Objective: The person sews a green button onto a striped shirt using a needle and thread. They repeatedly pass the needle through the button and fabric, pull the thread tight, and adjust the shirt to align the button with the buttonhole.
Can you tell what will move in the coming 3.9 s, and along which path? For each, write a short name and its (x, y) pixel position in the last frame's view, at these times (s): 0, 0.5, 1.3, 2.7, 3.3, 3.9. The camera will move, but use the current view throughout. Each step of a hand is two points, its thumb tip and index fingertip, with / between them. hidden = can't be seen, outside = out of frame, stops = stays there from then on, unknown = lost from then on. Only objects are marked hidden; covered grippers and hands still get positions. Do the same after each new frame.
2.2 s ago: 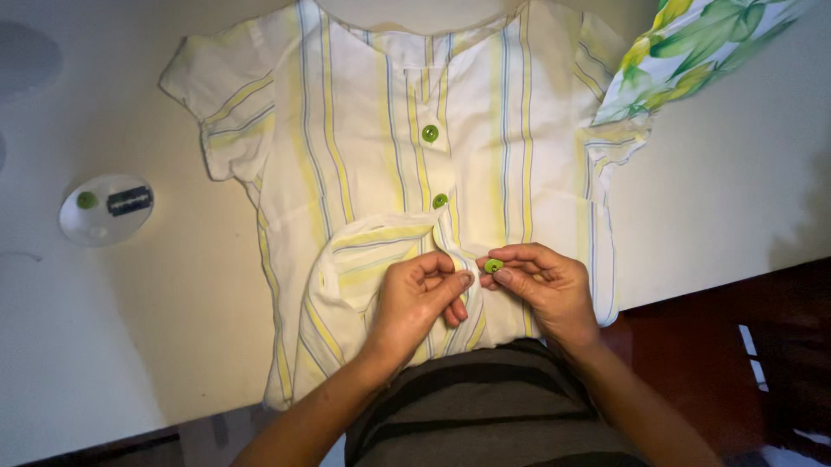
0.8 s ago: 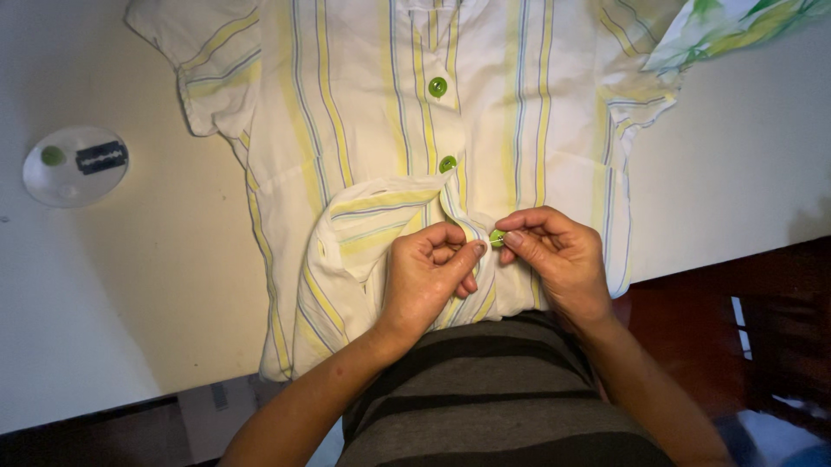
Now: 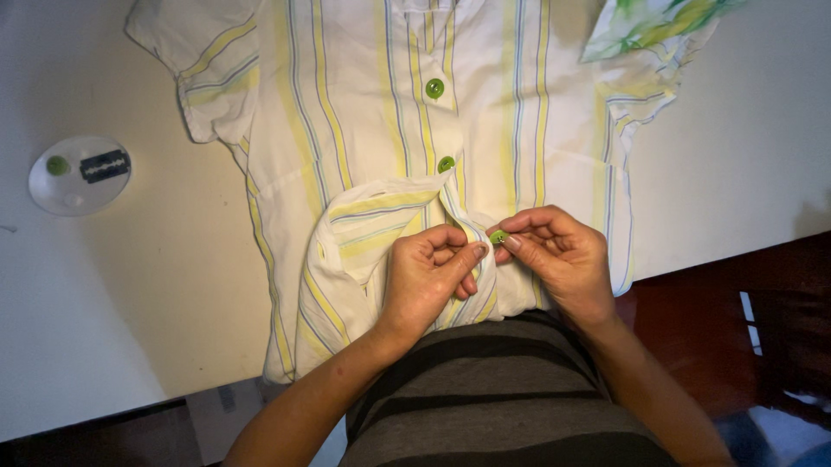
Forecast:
white shirt with yellow and blue stripes: (435, 162) (437, 160) (433, 162) (433, 157) (457, 162) (457, 162)
green button: (499, 237) (498, 239) (499, 245) hidden (504, 249) (499, 211)
sewing needle with dark thread: (493, 243) (495, 244) (494, 249) (486, 245) (530, 201) (622, 51)
left hand: (482, 247)/(481, 254) (481, 246)/(480, 256) (480, 249)/(476, 260) (479, 247)/(471, 245) (490, 219)/(489, 204) (500, 197)/(499, 198)
right hand: (514, 239)/(508, 223) (512, 242)/(512, 228) (527, 228)/(531, 218) (492, 243)/(498, 239) (540, 192)/(554, 183) (635, 18)/(632, 25)

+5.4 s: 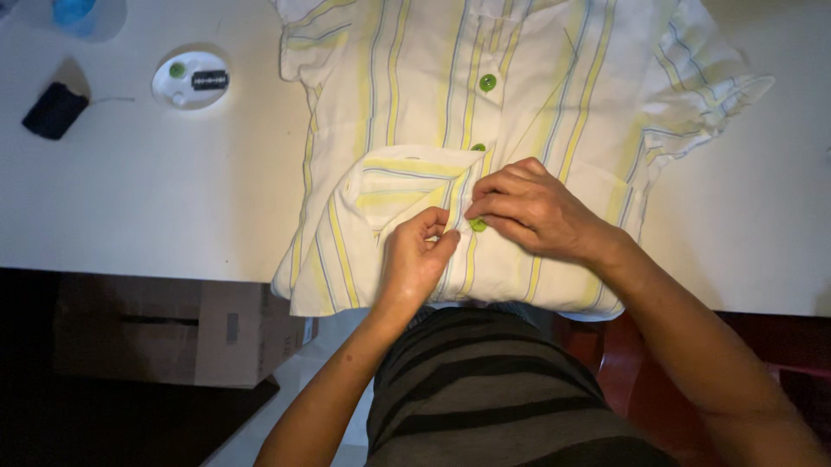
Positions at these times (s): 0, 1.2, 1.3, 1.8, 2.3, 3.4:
left hand: (458, 231)/(459, 220) (447, 261)/(439, 255) (439, 261)/(434, 260) (450, 265)/(426, 282) (387, 203)/(351, 191) (465, 201)/(465, 173)
right hand: (484, 225)/(474, 216) (472, 226)/(466, 217) (473, 220)/(469, 215) (464, 221)/(468, 211) (472, 211)/(482, 203) (490, 187)/(492, 177)

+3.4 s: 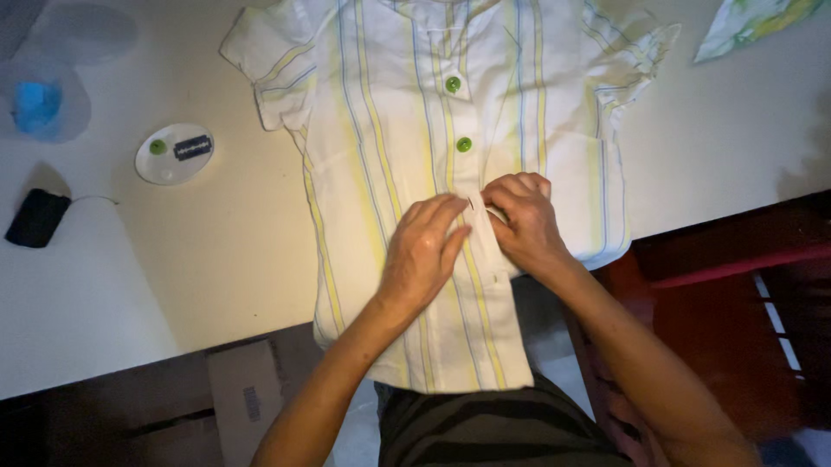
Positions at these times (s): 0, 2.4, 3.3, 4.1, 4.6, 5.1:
white shirt with yellow and blue stripes: (461, 162) (473, 122) (499, 79) (498, 99) (514, 112) (489, 125)
green button: hidden hidden (563, 159) (563, 159) (563, 159) (517, 189)
left hand: (465, 228)/(461, 202) outside (501, 121)/(506, 112) (501, 120)/(505, 131) (502, 129)/(515, 129) (394, 120)/(391, 116)
right hand: (483, 211)/(483, 202) (484, 214)/(491, 204) (473, 261)/(467, 249) (458, 275)/(452, 243) (543, 176)/(548, 168) (508, 187)/(504, 177)

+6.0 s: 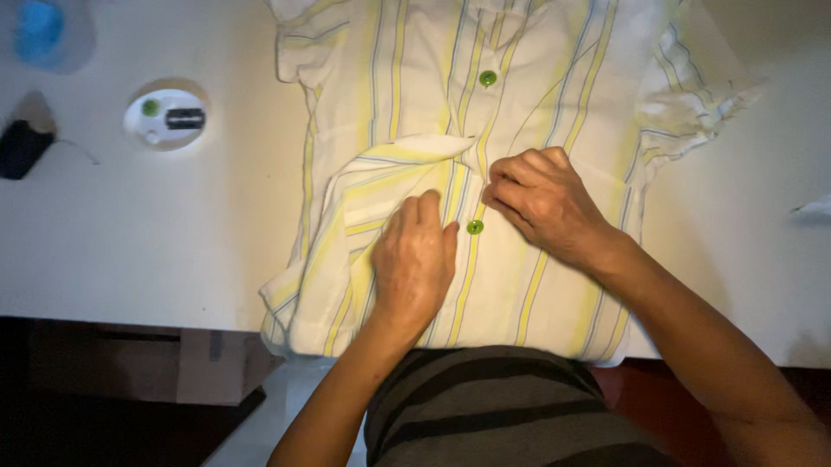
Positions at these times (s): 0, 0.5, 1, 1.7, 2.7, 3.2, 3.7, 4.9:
green button: (475, 227) (479, 233) (476, 235) (469, 238) (484, 236) (478, 240) (478, 238) (468, 253)
left hand: (456, 225)/(438, 202) (456, 235)/(446, 233) (463, 237)/(453, 231) (492, 244)/(463, 219) (460, 236)/(468, 227) (451, 235)/(457, 218) (458, 252)/(464, 230) (461, 231)/(473, 235)
right hand: (487, 203)/(491, 196) (491, 219)/(485, 215) (483, 221)/(485, 216) (471, 222)/(467, 222) (487, 228)/(485, 221) (480, 243)/(476, 232) (479, 244)/(470, 230) (481, 232)/(484, 221)

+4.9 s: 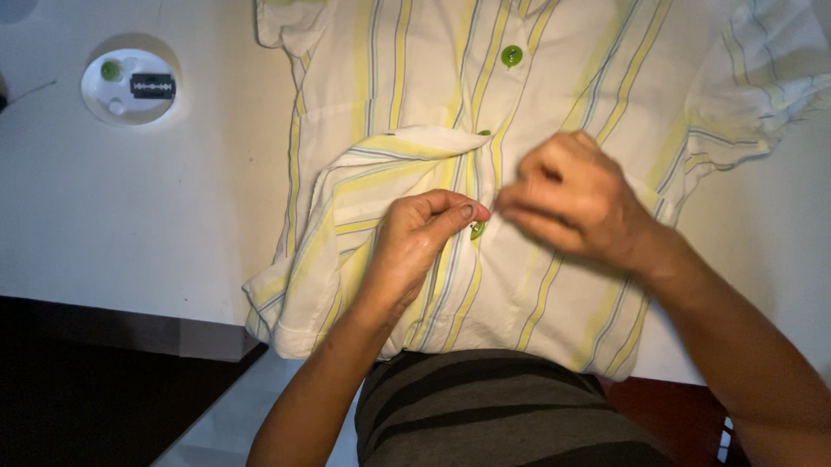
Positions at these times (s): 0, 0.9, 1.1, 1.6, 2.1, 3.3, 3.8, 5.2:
white shirt with yellow and blue stripes: (490, 145) (490, 154) (491, 154) (489, 154) (489, 158) (505, 70) (502, 92) (485, 85)
green button: (476, 230) (490, 245) (492, 251) (488, 248) (479, 246) hidden (453, 227) (425, 194)
sewing needle with dark thread: hidden hidden hidden hidden (495, 236) hidden (738, 4) hidden
left hand: (471, 209)/(485, 212) (471, 245)/(467, 239) (464, 245)/(467, 238) (484, 267)/(468, 238) (480, 255)/(469, 239) outside (446, 231)/(454, 211) (425, 199)/(431, 189)
right hand: (495, 214)/(500, 201) (499, 250)/(494, 231) (503, 259)/(495, 237) (499, 254)/(494, 230) (502, 241)/(500, 228) (642, 0)/(633, 1) outside outside

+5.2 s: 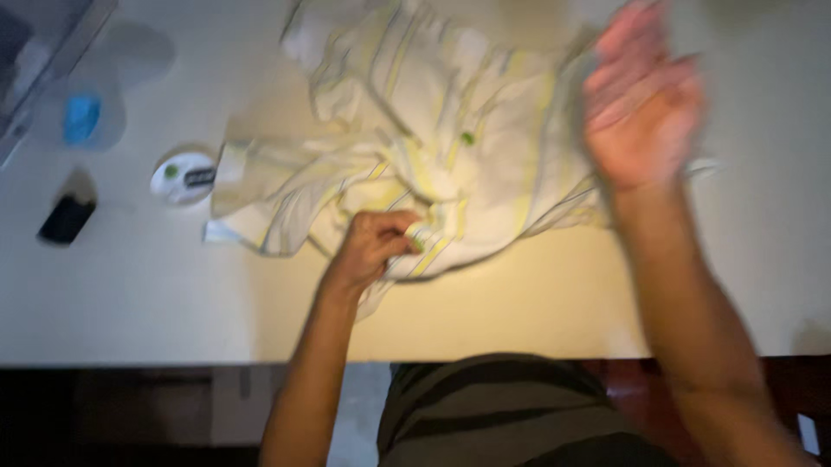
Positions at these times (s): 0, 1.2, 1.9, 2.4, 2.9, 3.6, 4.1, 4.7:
white shirt with yellow and blue stripes: (448, 162) (449, 162) (448, 159) (450, 161) (449, 155) (451, 145) stops
green button: (415, 244) (411, 244) (420, 247) (425, 249) (425, 248) (449, 233) hidden hidden
left hand: (416, 248)/(420, 239) (409, 247)/(411, 241) (415, 247)/(420, 243) (421, 251)/(422, 248) (423, 255)/(423, 246) (450, 239)/(434, 227) (446, 243)/(434, 227) (448, 235)/(435, 218)
right hand: (679, 55)/(648, 32) (509, 145)/(502, 138) (452, 232)/(443, 220) (459, 251)/(442, 228) (462, 243)/(438, 226) (459, 232)/(451, 222) (456, 238)/(453, 224) (439, 226)/(446, 211)

